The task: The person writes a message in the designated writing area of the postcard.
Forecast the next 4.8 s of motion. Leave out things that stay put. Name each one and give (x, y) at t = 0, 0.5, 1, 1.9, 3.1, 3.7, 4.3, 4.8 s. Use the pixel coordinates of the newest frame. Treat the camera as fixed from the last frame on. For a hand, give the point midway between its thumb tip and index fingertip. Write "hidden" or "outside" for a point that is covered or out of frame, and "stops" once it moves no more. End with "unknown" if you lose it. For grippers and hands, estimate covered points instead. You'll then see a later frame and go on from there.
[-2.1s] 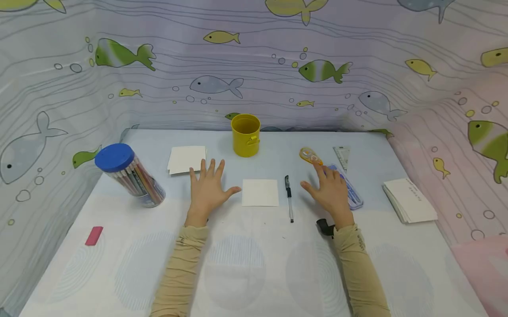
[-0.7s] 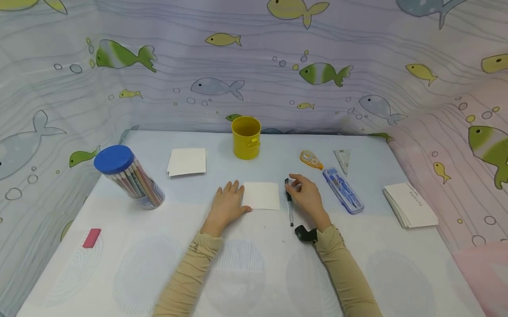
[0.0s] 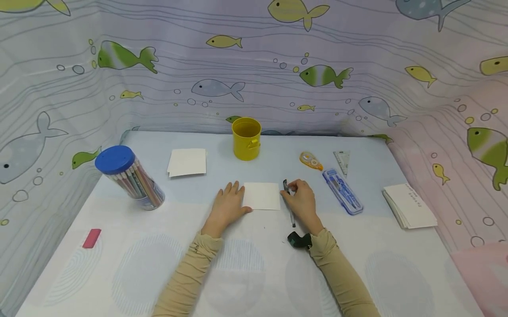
clear pen with black grip: (290, 203) (293, 192) (289, 192) (275, 196) (274, 198) (277, 196) (287, 191) (296, 186)
pen cap with black clip: (286, 186) (283, 184) (277, 184) (258, 192) (253, 196) (247, 193) (244, 187) (225, 182)
left hand: (242, 199) (242, 199) (244, 195) (247, 191) (251, 196) (249, 194) (239, 187) (220, 182)
right hand: (280, 190) (280, 188) (276, 188) (260, 195) (256, 198) (259, 195) (270, 187) (282, 180)

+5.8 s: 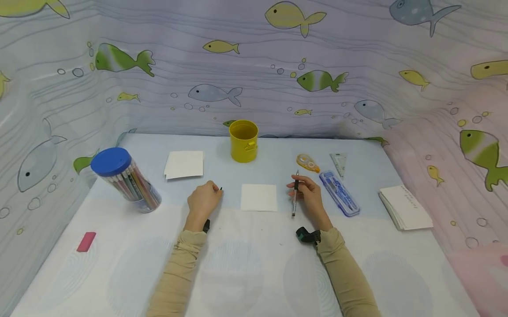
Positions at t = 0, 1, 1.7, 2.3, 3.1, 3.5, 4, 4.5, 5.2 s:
clear pen with black grip: (295, 195) (288, 195) (303, 195) (310, 192) (314, 189) (313, 187) (303, 183) (288, 175) (265, 170)
left hand: (215, 191) (213, 194) (214, 191) (215, 190) (243, 196) (244, 198) stops
right hand: (292, 179) (286, 188) (287, 187) (291, 180) (291, 182) (291, 177) (277, 177) (262, 175) (245, 178)

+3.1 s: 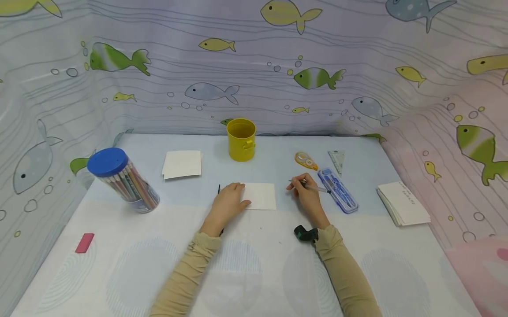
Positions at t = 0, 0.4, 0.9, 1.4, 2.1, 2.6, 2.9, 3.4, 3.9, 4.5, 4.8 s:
clear pen with black grip: (312, 187) (311, 184) (302, 181) (286, 173) (264, 169) (262, 170) stops
right hand: (289, 180) (289, 175) (275, 176) (260, 174) (243, 177) (244, 179) stops

